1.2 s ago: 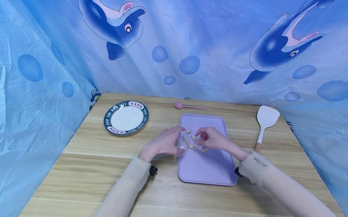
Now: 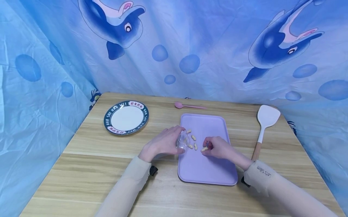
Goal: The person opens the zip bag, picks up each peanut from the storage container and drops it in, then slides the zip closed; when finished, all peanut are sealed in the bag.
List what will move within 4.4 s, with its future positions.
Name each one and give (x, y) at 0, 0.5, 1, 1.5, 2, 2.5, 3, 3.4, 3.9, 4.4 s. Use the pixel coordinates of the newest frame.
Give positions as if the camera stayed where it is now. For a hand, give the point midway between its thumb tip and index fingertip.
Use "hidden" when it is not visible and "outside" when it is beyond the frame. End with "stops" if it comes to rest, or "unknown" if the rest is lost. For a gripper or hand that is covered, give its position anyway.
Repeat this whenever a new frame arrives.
peanut in shell: (204, 149) (204, 149) (202, 144) (194, 138) (189, 139) (188, 139) hidden hidden hidden hidden
right hand: (202, 152) (201, 152) (199, 147) (191, 142) (185, 142) (184, 143) (185, 141) (187, 138) (191, 134) (192, 136)

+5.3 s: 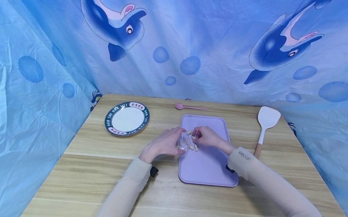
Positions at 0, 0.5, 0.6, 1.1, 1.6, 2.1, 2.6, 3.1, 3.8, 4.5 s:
right hand: (191, 140) (193, 137) (193, 136) (189, 137) (185, 141) (186, 139) (187, 138) (191, 139) (194, 149) (193, 150)

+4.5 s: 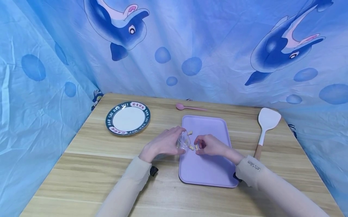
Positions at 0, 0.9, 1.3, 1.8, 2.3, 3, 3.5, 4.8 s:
peanut in shell: (197, 147) (195, 139) (191, 138) (188, 140) hidden hidden hidden hidden
right hand: (193, 151) (192, 141) (188, 141) (185, 142) (186, 142) (188, 137) (190, 132) (187, 136)

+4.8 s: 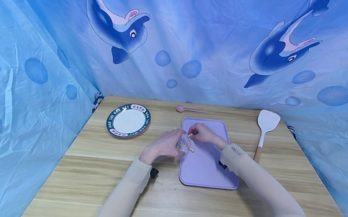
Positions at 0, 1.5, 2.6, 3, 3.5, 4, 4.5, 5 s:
peanut in shell: (190, 135) (188, 142) hidden hidden hidden hidden hidden hidden
right hand: (187, 137) (185, 144) (185, 143) (188, 140) (190, 146) (188, 150) stops

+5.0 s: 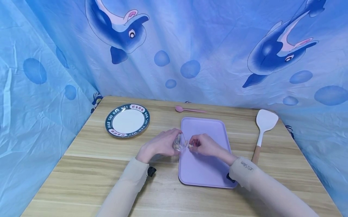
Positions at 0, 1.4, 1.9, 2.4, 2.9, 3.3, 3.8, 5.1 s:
peanut in shell: (190, 146) (185, 141) (186, 142) (187, 142) (188, 143) (187, 143) (187, 143) (183, 137)
right hand: (188, 149) (181, 141) (180, 141) (183, 140) (184, 141) (181, 145) (182, 146) (180, 141)

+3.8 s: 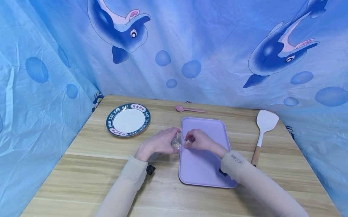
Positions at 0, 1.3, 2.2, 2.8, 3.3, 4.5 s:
left hand: (178, 143) (178, 142) (178, 142) (178, 140) (179, 134) (176, 133)

